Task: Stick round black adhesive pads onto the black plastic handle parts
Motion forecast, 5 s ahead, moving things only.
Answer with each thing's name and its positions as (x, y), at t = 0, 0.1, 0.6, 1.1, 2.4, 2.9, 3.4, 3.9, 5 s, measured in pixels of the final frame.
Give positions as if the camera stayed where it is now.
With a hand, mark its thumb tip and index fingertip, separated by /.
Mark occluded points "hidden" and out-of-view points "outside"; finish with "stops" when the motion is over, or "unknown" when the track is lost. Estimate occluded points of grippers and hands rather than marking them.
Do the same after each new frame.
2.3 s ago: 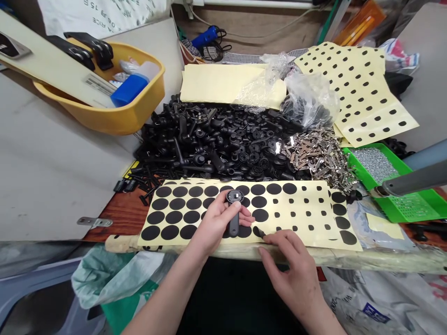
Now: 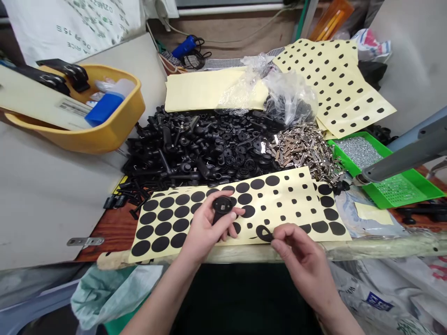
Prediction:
black plastic handle: (221, 213) (214, 214) (235, 235) (237, 236) stops
round black adhesive pad: (264, 233) (264, 228) (257, 221) (241, 220) (242, 219) (243, 219) (242, 219) (243, 220) (240, 225)
left hand: (238, 211)/(232, 194) (230, 208)/(224, 192) (242, 233)/(237, 211) (241, 231)/(240, 211) (242, 231)/(241, 211) (243, 231)/(241, 210) (243, 232)/(241, 211) (243, 232)/(242, 210) (237, 227)/(243, 216)
right hand: (275, 237)/(276, 245) (274, 232)/(275, 238) (263, 219)/(268, 203) (245, 218)/(251, 202) (247, 218)/(253, 201) (246, 218)/(253, 202) (246, 218)/(253, 203) (247, 220)/(253, 203) (247, 221)/(253, 211)

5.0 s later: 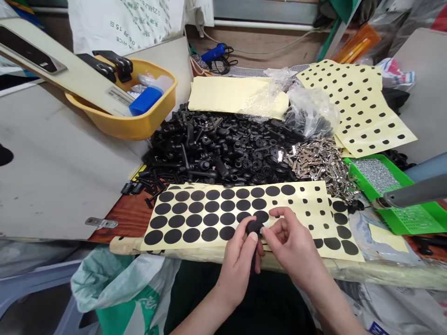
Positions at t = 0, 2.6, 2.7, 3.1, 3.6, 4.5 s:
black plastic handle: hidden (228, 242) (226, 254) (243, 245) (250, 239) (240, 230)
left hand: (253, 230)/(257, 220) (230, 236)/(233, 213) (227, 236)/(228, 215) (240, 251)/(253, 222) (239, 245)/(263, 222) (238, 240)/(261, 221)

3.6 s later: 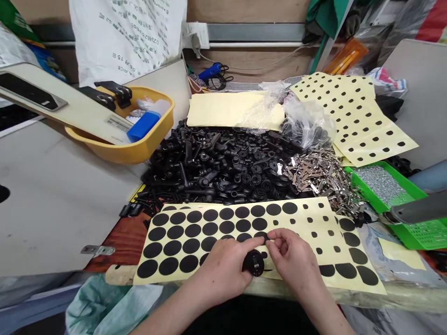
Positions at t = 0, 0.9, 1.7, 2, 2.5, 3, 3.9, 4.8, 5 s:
black plastic handle: (253, 262) (241, 254) (248, 240) (241, 236) (258, 260) (258, 257) stops
round black adhesive pad: (262, 237) (260, 241) (262, 251) (282, 242) (277, 250) (260, 252) stops
left hand: (241, 271)/(265, 242) (240, 265)/(263, 242) (239, 249)/(262, 240) (252, 256)/(263, 228) (267, 253)/(258, 227) stops
right hand: (270, 241)/(268, 239) (266, 252)/(265, 256) (266, 262)/(266, 265) (285, 251)/(290, 254) (288, 246)/(296, 230) (271, 246)/(280, 229) stops

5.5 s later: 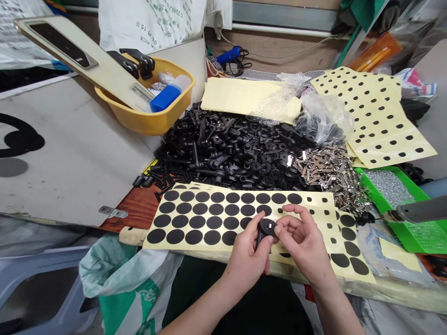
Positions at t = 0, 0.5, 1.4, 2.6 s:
black plastic handle: (262, 235) (262, 235) (264, 243) (259, 252)
round black adhesive pad: (268, 226) (268, 226) (266, 228) (263, 235)
left hand: (270, 236)/(265, 213) (271, 235)/(265, 213) (265, 228)/(267, 216) (261, 231)/(266, 221)
right hand: (276, 223)/(284, 210) (274, 225)/(283, 210) (274, 227)/(280, 213) (277, 233)/(275, 238)

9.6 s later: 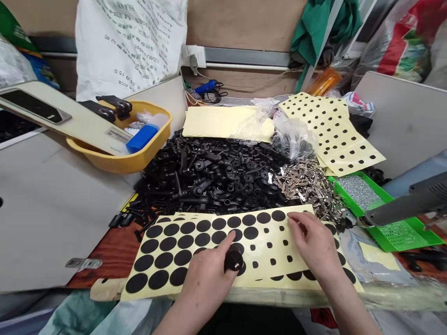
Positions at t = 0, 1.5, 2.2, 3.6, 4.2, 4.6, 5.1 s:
black plastic handle: (234, 262) (266, 248) (252, 235) (264, 258) stops
round black adhesive pad: (278, 215) (270, 226) (269, 228) (289, 235) (269, 242) stops
left hand: (235, 262)/(236, 235) (258, 254)/(277, 232) (256, 243)/(271, 224) (271, 247)/(259, 227) stops
right hand: (292, 220)/(286, 218) (279, 229)/(275, 231) (276, 236)/(273, 239) (297, 238)/(301, 237) (276, 237)/(283, 225) (273, 235)/(282, 223) (274, 234)/(282, 222)

